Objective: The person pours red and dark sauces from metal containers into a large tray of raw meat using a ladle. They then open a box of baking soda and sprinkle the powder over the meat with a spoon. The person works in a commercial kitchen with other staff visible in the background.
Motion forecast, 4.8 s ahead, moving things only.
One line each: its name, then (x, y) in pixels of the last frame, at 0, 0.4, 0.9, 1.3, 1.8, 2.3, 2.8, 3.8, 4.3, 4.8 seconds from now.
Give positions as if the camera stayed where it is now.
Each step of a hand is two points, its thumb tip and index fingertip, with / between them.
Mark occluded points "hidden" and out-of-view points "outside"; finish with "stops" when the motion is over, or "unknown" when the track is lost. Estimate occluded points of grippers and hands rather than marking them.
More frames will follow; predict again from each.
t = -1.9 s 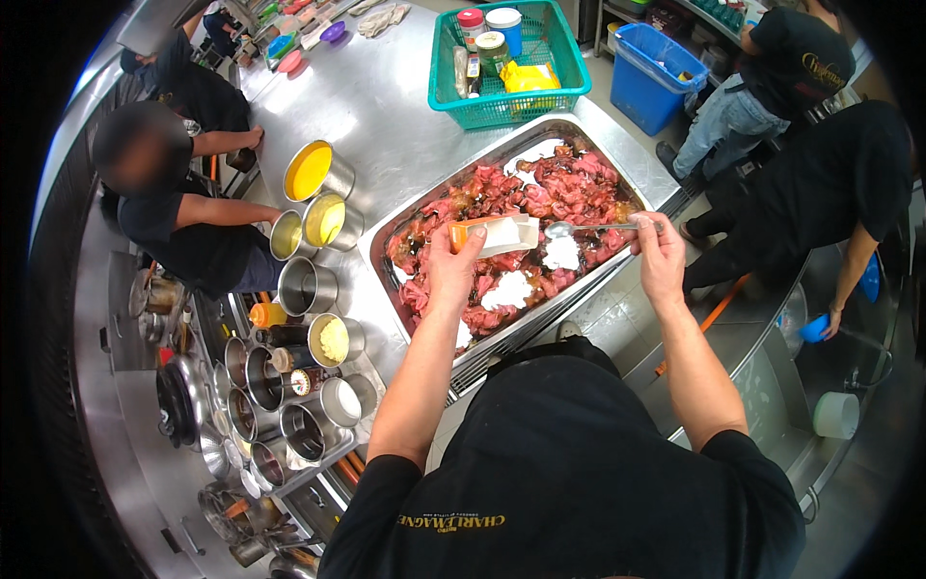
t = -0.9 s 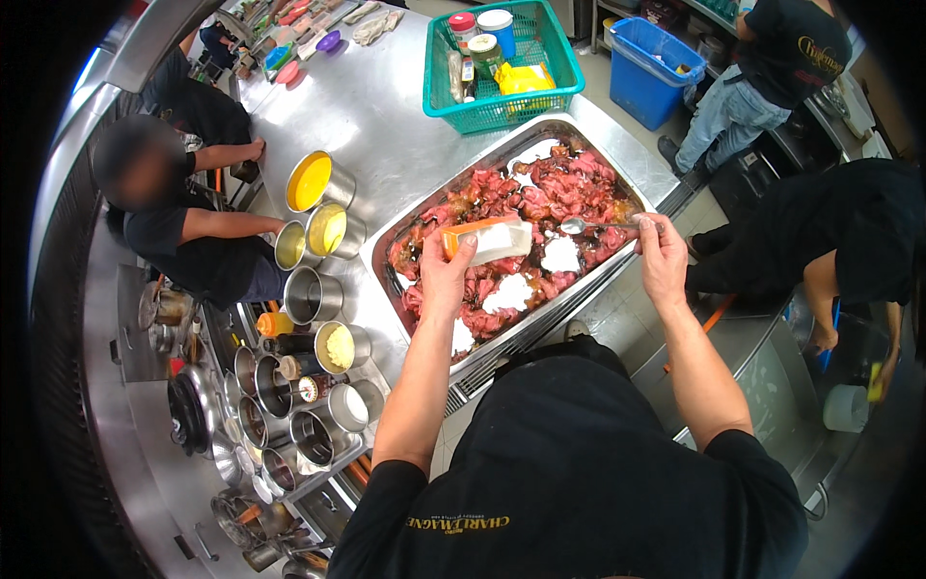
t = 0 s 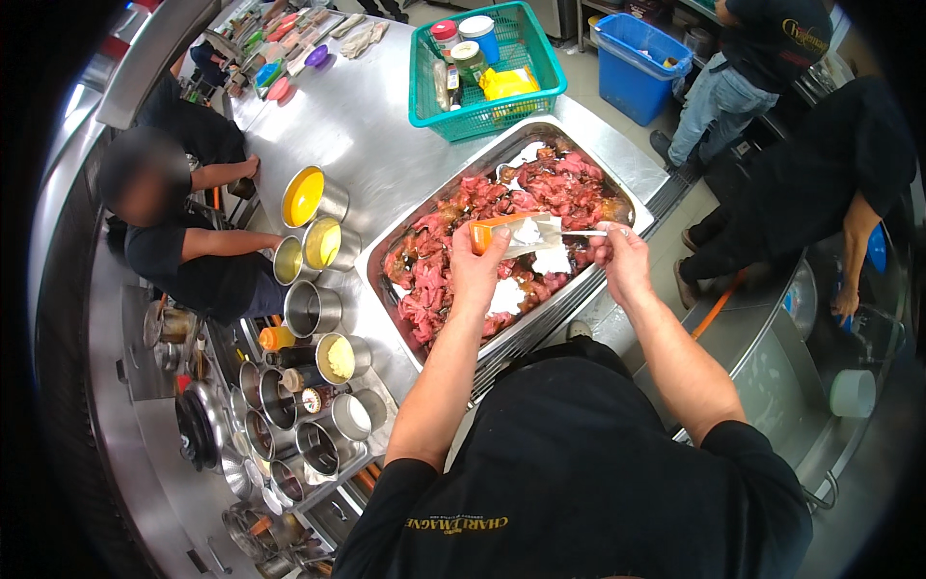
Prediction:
orange baking soda box: (514, 236) (510, 224) (533, 221) (544, 220) (510, 212) (524, 214) (533, 212) (524, 190) (550, 180) (484, 217)
metal spoon: (576, 233) (648, 202) (596, 221) (598, 222) (637, 198) (586, 210) (595, 219) (651, 199) (664, 207) (625, 230)
left hand: (504, 231)/(485, 224) (498, 220)/(482, 213) (533, 215)/(510, 202) (543, 209)/(523, 199) (497, 198)/(485, 194) (528, 203)/(505, 193) (544, 200)/(511, 194) (552, 214)/(510, 167) (566, 211)/(564, 164) (457, 218)/(453, 213)
right hand: (611, 227)/(598, 224) (688, 203)/(676, 201) (625, 224)/(617, 219) (629, 214)/(617, 215) (674, 196)/(664, 194) (616, 218)/(611, 207) (627, 213)/(615, 214) (696, 209)/(683, 203) (707, 221)/(695, 215) (643, 267)/(639, 253)

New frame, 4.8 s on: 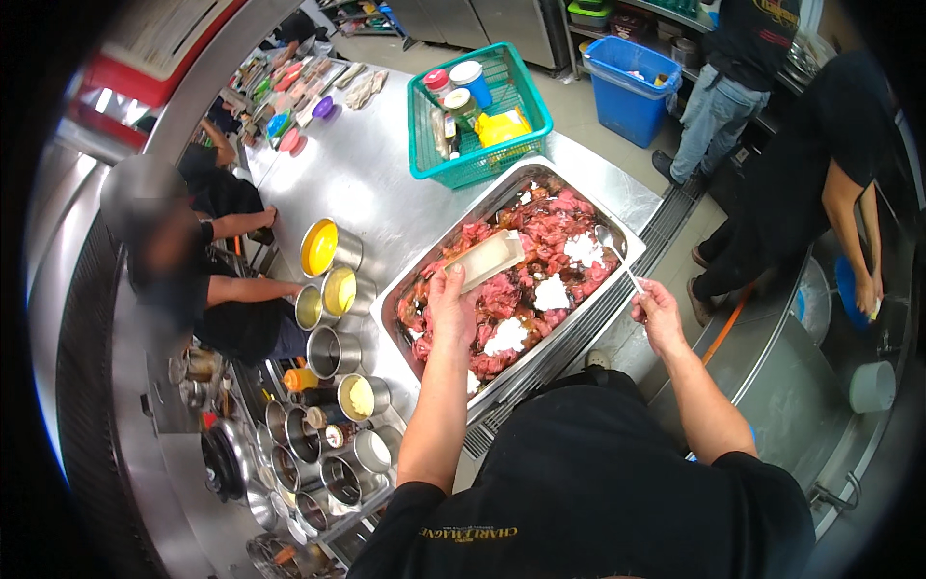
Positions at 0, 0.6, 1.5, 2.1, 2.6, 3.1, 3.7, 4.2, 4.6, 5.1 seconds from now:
orange baking soda box: (485, 261) (445, 314) (480, 317) (534, 333) (536, 290) (761, 69) (664, 62) hidden hidden hidden
metal spoon: (621, 259) hidden hidden (499, 278) (499, 278) (499, 278) (517, 274) (561, 275) (519, 297) (409, 409)
left hand: (455, 266)/(453, 261) (410, 330)/(422, 316) (437, 331)/(432, 308) (475, 321)/(510, 309) (492, 282)/(516, 271) (506, 274)/(525, 265) (524, 277)/(536, 272) (564, 283)/(571, 282) (527, 310)/(533, 312) (419, 411)/(421, 410)
right hand: (640, 294)/(635, 281) (634, 293)/(638, 293) (607, 314)/(610, 318) (528, 337)/(513, 319) (572, 313)/(567, 246) (769, 87)/(805, 80) (679, 200)/(684, 194) (686, 317)/(688, 322) (649, 287)/(644, 288) (643, 352)/(648, 351)

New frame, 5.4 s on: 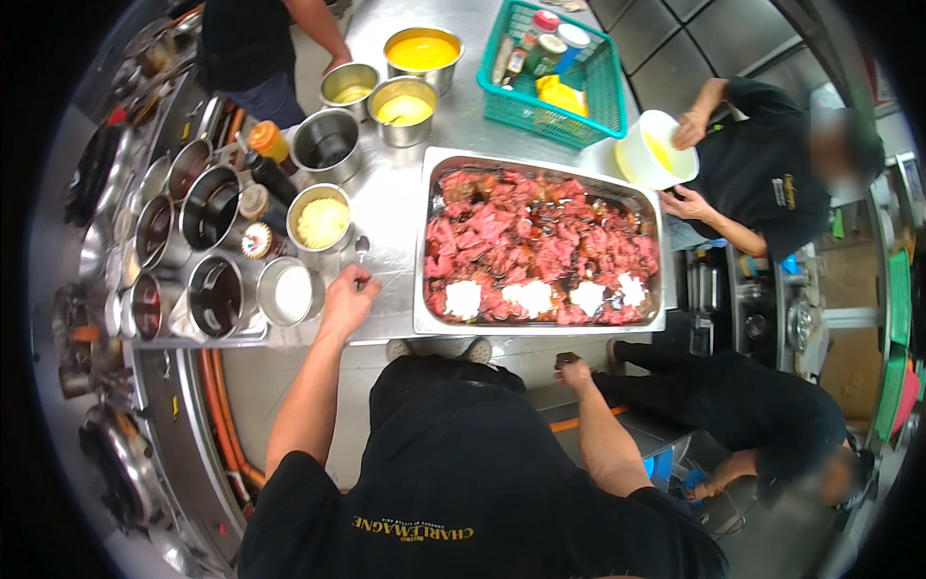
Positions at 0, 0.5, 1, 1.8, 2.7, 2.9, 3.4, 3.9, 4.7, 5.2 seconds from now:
left hand: (377, 283)/(366, 277) (373, 288)/(367, 272) (454, 290)/(455, 274) (455, 280)/(457, 269) (465, 280)/(462, 267) stops
right hand: (559, 362)/(555, 358) (543, 396)/(542, 396) (514, 416)/(518, 412) (519, 397)/(519, 390) (440, 415)/(432, 388) (394, 469)/(375, 450) (375, 496)/(341, 473) (386, 502)/(332, 470) (377, 494)/(306, 457) (367, 478)/(320, 440)

